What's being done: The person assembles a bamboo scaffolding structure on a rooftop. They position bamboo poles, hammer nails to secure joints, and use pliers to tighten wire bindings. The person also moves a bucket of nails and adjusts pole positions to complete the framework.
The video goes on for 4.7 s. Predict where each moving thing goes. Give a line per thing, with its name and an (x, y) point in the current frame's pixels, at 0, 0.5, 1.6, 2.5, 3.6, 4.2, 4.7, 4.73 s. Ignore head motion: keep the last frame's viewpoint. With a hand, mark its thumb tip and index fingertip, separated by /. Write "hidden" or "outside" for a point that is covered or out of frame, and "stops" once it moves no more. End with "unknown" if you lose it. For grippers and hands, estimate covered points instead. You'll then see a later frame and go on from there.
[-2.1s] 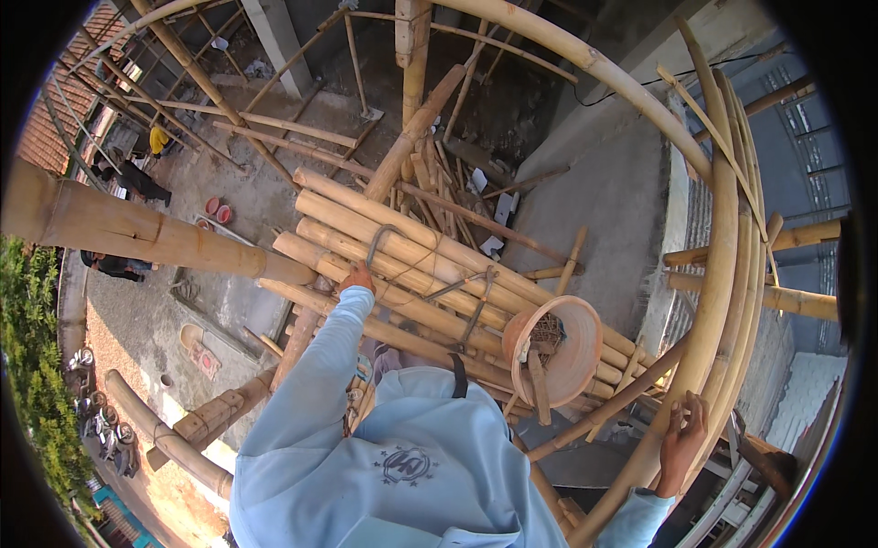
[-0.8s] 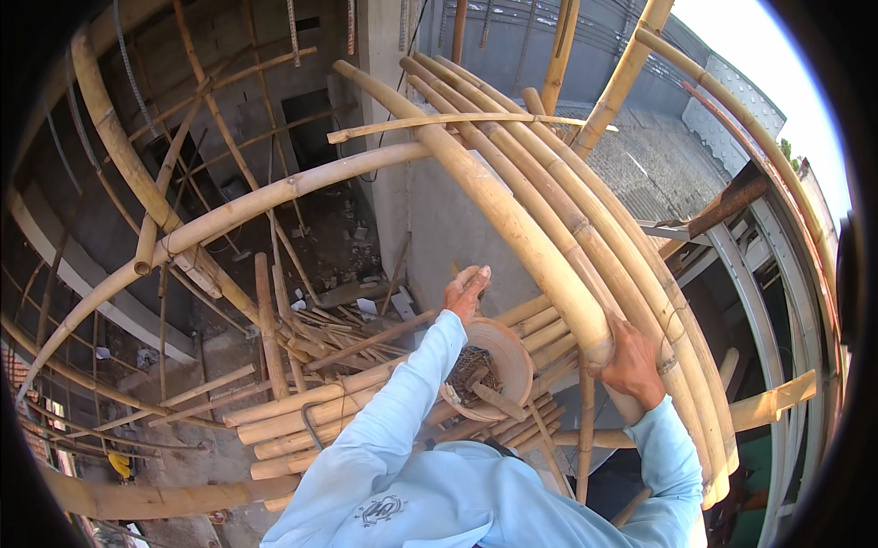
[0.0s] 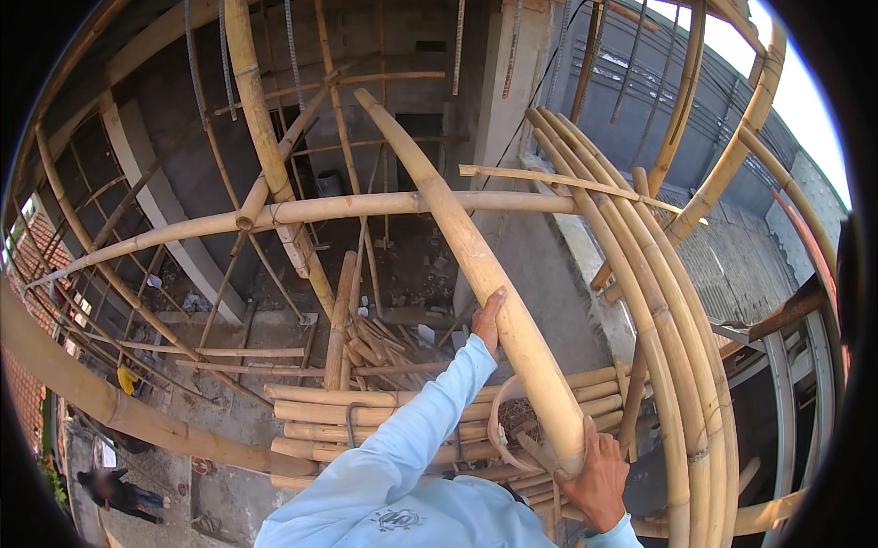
thick bamboo pole: (505, 312) (487, 323) (433, 332) (456, 326) (476, 322) (471, 305) (506, 317) (506, 316)
left hand: (502, 292)/(513, 301) (436, 212)/(449, 219) (367, 175)/(380, 178) (394, 200)/(403, 204) (479, 293)/(466, 294) (463, 265)/(463, 274) (446, 188)/(453, 193) (446, 183)/(452, 189)
right hand: (559, 478)/(592, 422) (518, 424)/(550, 362) (479, 478)/(524, 406) (501, 450)/(530, 408) (551, 484)/(583, 451) (547, 490)/(582, 451) (545, 472)/(593, 429) (544, 469)/(592, 426)

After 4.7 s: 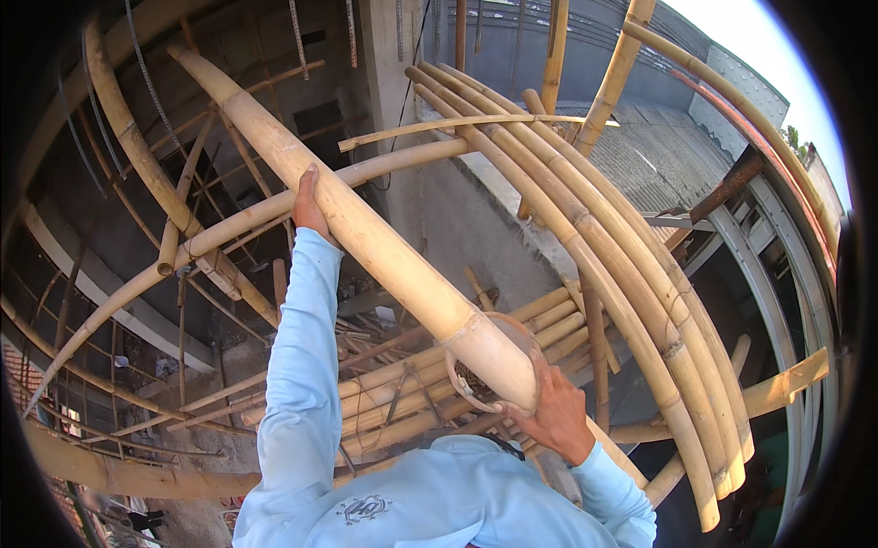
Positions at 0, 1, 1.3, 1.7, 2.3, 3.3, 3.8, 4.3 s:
thick bamboo pole: (401, 271) (391, 241) (402, 276) (537, 258) (697, 312) (570, 184) (559, 176) (642, 252)
left hand: (308, 167)/(321, 170) (273, 139)/(286, 141) (269, 145)/(289, 141) (409, 134)/(418, 151) (617, 199)/(608, 212) (658, 238)/(628, 243) (664, 250)/(651, 252) (620, 245)/(624, 246)
right hand: (500, 410)/(535, 352) (470, 381)/(486, 304) (511, 391)/(524, 303) (622, 405)/(665, 330) (693, 421)/(733, 384) (698, 399)/(721, 369) (714, 419)/(741, 397) (709, 402)/(733, 372)

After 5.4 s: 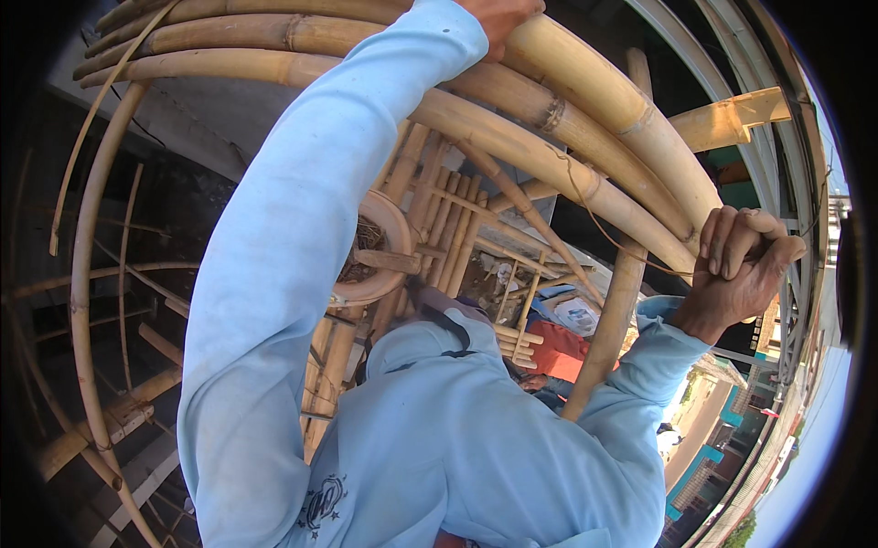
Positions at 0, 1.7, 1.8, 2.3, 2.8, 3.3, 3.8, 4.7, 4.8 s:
thick bamboo pole: (569, 68) (154, 51) stops
piece of binding wire: (587, 205) (193, 302) (188, 341) (212, 354) (229, 348) (244, 368) (255, 373) (227, 305) (247, 298)
left hand: (500, 21)/(511, 8) outside outside outside outside outside outside outside outside
right hand: (786, 246)/(734, 207) (194, 321)/(195, 305) (198, 356)/(196, 337) (223, 372)/(224, 358) (224, 360)/(231, 355) (231, 383)/(238, 386) (236, 395)/(246, 395) (198, 327)/(203, 315) (215, 316)/(220, 304)

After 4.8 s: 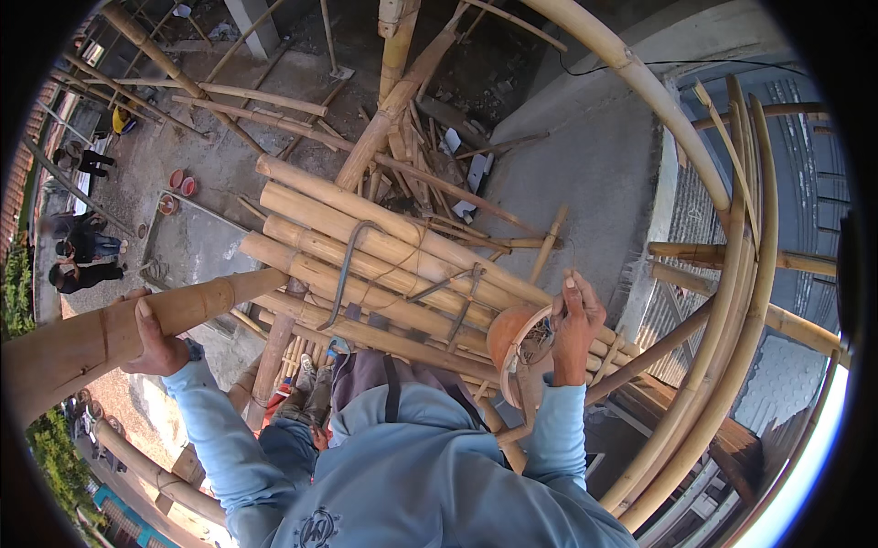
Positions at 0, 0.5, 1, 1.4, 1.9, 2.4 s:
piece of binding wire: (560, 304) (476, 264) (559, 284) (530, 262) (458, 169) hidden
left hand: (139, 298)/(117, 296) (102, 319)/(106, 322) (94, 315)/(100, 332) (99, 317)/(102, 321) (137, 283)/(121, 289) (164, 253)/(135, 261)
right hand: (567, 278)/(562, 271) (483, 277)/(477, 271) (569, 244)/(558, 237) (540, 229)/(529, 219) (466, 145)/(456, 134) outside

